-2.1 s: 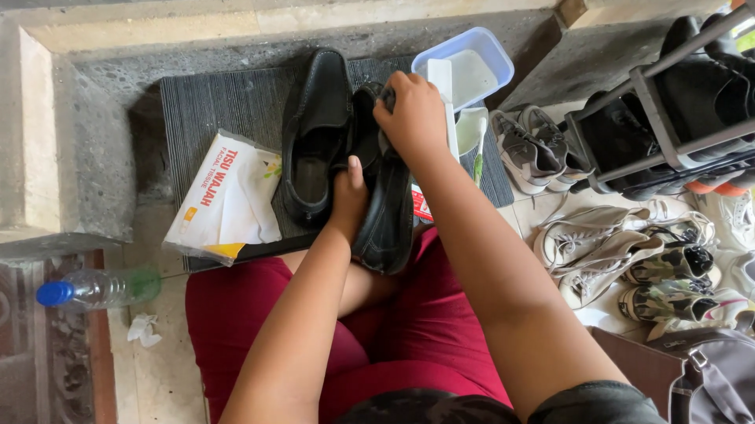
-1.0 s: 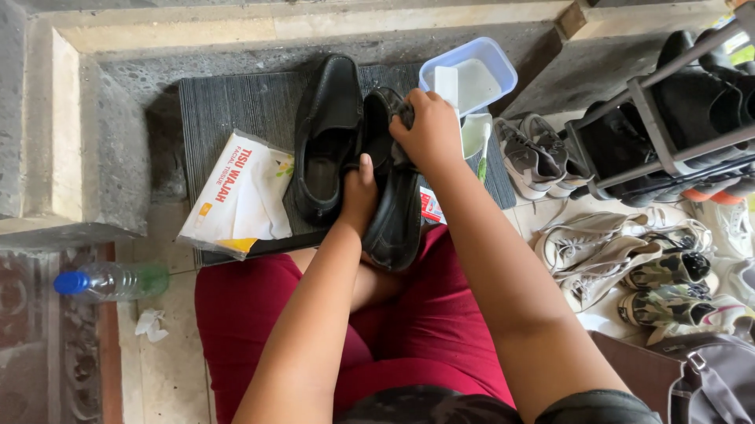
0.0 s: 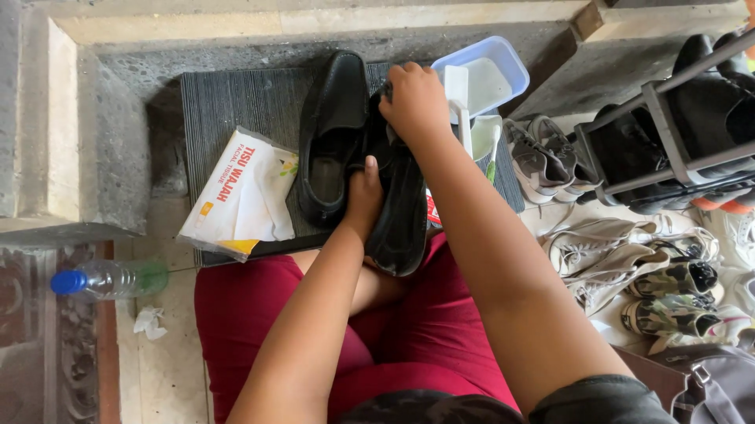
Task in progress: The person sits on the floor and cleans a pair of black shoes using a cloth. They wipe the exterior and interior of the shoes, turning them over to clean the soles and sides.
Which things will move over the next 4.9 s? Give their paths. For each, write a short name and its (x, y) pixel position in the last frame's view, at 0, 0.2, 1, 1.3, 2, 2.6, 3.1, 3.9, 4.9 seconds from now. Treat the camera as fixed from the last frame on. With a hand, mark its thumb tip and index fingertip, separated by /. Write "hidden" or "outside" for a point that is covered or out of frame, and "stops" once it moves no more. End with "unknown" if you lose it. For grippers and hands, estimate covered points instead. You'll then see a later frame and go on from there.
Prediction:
black leather loafer: (399, 188) (397, 187) (397, 189) (395, 188) (393, 187) (400, 179) (400, 186) (394, 174) (402, 183)
dark grey cloth: (386, 91) (376, 83) (408, 103) (414, 141) (414, 151) (388, 76) (418, 101) (405, 178) (404, 82)
left hand: (371, 159)/(380, 188) (368, 158)/(384, 181) (374, 159)/(385, 184) (378, 153)/(392, 176) (372, 148)/(391, 169) (372, 158)/(391, 177) (376, 158)/(388, 182) (370, 156)/(391, 175) (372, 156)/(388, 182)
right hand: (384, 95)/(396, 89) (378, 90)/(383, 84) (398, 109)/(408, 97) (407, 140)/(416, 133) (403, 145)/(412, 141) (381, 84)/(390, 77) (404, 107)/(416, 100) (395, 175)/(404, 168) (395, 86)/(410, 75)

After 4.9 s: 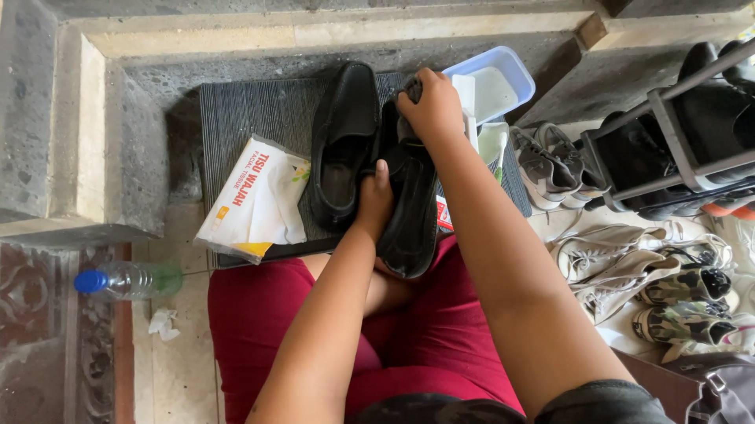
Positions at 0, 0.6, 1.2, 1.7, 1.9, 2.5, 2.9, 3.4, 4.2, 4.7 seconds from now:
dark grey cloth: (412, 91) (427, 174) (414, 147) (401, 83) (418, 74) (431, 143) (413, 219) (417, 117) (414, 146) (411, 218)
left hand: (381, 162)/(396, 187) (381, 160)/(397, 182) (377, 157)/(401, 172) (377, 160)/(384, 186) (378, 159)/(390, 184) (383, 159)/(398, 180) (377, 162)/(397, 179) (382, 158)/(399, 177) (381, 156)/(401, 178) (377, 162)/(396, 182)
right hand: (403, 95)/(417, 84) (417, 170)/(426, 164) (408, 143)/(418, 139) (395, 88)/(406, 77) (405, 78)/(428, 57) (421, 141)/(432, 130) (405, 214)/(412, 206) (410, 118)/(421, 111) (407, 147)/(418, 136) (401, 215)/(408, 207)

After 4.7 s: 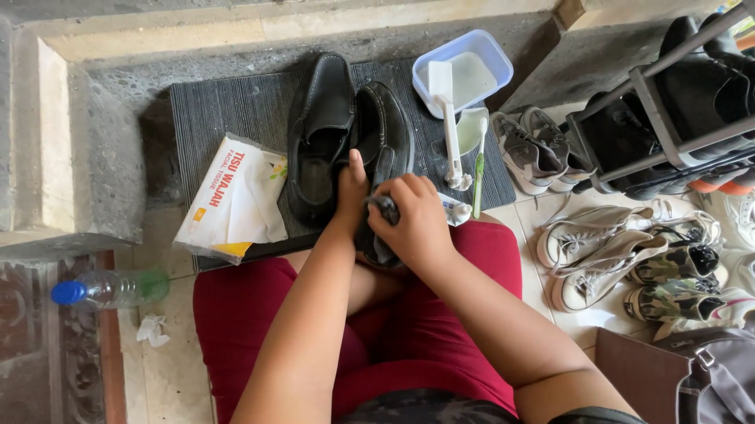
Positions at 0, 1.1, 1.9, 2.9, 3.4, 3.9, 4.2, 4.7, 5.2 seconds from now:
black leather loafer: (385, 168) (386, 178) (387, 179) (383, 166) (390, 157) (387, 152) (390, 156) (385, 132) (383, 132)
dark grey cloth: (385, 208) (366, 84) (384, 109) (393, 181) (406, 183) (394, 148) (410, 130) (380, 184) (372, 191)
left hand: (353, 155)/(376, 174) (352, 153)/(359, 178) (356, 152)/(369, 179) (375, 208)/(371, 203) (378, 220)/(370, 214) (366, 213)/(363, 200) (411, 232)/(372, 197) (378, 216)/(358, 190) (373, 216)/(358, 199)
right hand: (375, 206)/(380, 197) (367, 88)/(375, 77) (380, 113)/(384, 98) (387, 179)/(392, 171) (398, 176)/(406, 169) (387, 148)/(399, 137) (404, 129)/(412, 121) (377, 176)/(386, 168) (371, 190)/(378, 183)

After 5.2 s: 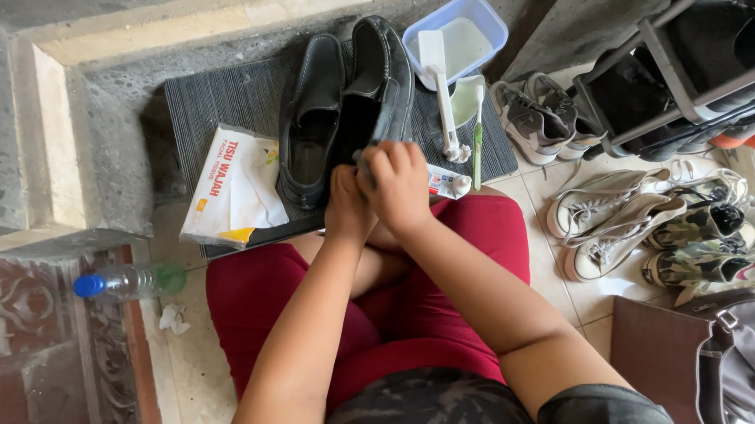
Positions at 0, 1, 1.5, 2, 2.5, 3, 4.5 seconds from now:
black leather loafer: (375, 106) (373, 103) (371, 101) (372, 92) (368, 100) (370, 107) (348, 104)
dark grey cloth: (363, 165) (360, 157) (352, 164) (356, 136) (377, 98) (399, 111) (380, 126)
left hand: (372, 193)/(355, 177) (372, 188)/(357, 180) (367, 191)/(357, 177) (369, 186)/(356, 173) (397, 190)/(358, 166) (382, 187)/(363, 153) (359, 170)/(345, 144)
right hand: (363, 164)/(369, 156) (358, 155)/(364, 147) (345, 164)/(355, 154) (358, 140)/(364, 129) (376, 99)/(384, 91) (390, 106)/(402, 97) (368, 123)/(374, 113)

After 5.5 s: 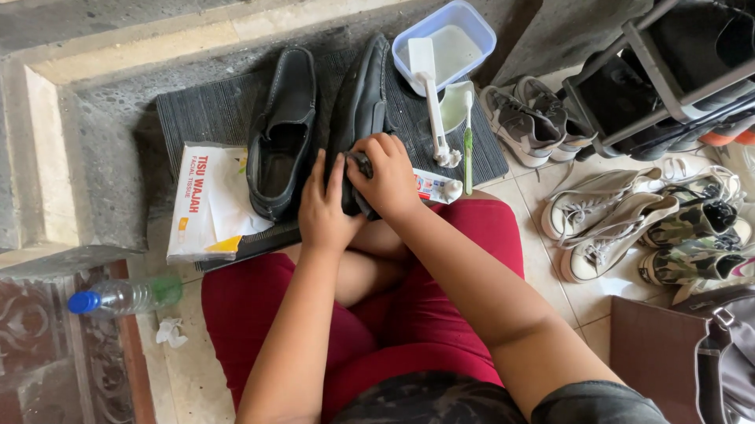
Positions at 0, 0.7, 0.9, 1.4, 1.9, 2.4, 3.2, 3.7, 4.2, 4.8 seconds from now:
black leather loafer: (362, 118) (343, 111) (337, 105) (347, 100) (341, 97) (342, 117) (344, 112) (341, 107) stops
dark grey cloth: (360, 164) (335, 89) (322, 79) (344, 141) (329, 110) (333, 70) (339, 13) (333, 103) (326, 161) (316, 163)
left hand: (355, 203)/(338, 154) (372, 185)/(322, 147) (368, 183)/(315, 146) (363, 189)/(327, 146) (363, 195)/(322, 143) (371, 183)/(324, 147) (373, 181)/(329, 147) (369, 186)/(324, 150) (351, 189)/(315, 155) (338, 191)/(316, 152)
right hand: (350, 157)/(356, 152) (333, 88)/(343, 82) (324, 80)/(335, 73) (338, 137)/(349, 135) (331, 115)/(337, 106) (325, 51)/(335, 37) (340, 18)/(353, 18) (330, 106)/(345, 101) (324, 161)/(337, 154) (311, 165)/(322, 159)

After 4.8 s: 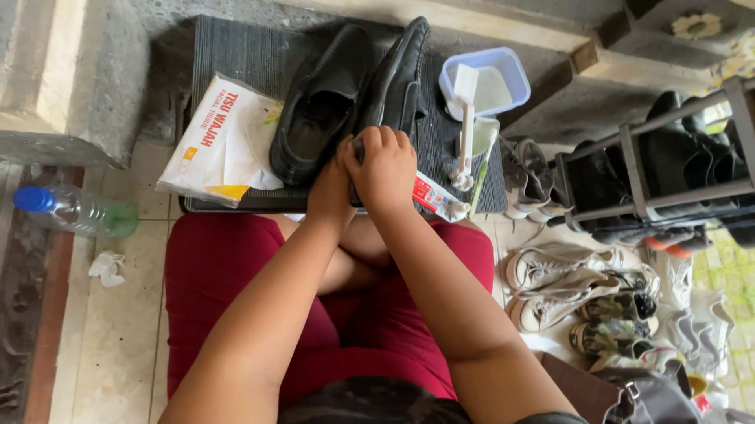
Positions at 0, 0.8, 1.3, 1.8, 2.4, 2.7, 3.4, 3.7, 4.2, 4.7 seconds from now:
black leather loafer: (392, 104) (374, 93) (374, 105) (385, 106) (393, 95) (391, 93) (380, 98) stops
dark grey cloth: (356, 147) (375, 65) (385, 10) (411, 29) (366, 130) (356, 136) (384, 52) (394, 32) (430, 6) (396, 49)
left hand: (357, 181)/(349, 137) (383, 171)/(339, 132) (387, 174)/(341, 134) (390, 180)/(348, 135) (377, 179)/(348, 140) (362, 175)/(348, 139) (386, 180)/(345, 135) stops
right hand: (350, 147)/(364, 145) (371, 68)/(383, 64) (386, 12)/(400, 7) (403, 29)/(419, 28) (360, 129)/(378, 128) (351, 135)/(367, 133) (385, 53)/(398, 49) (393, 30)/(405, 30) (425, 12)/(437, 9) (397, 52)/(418, 37)

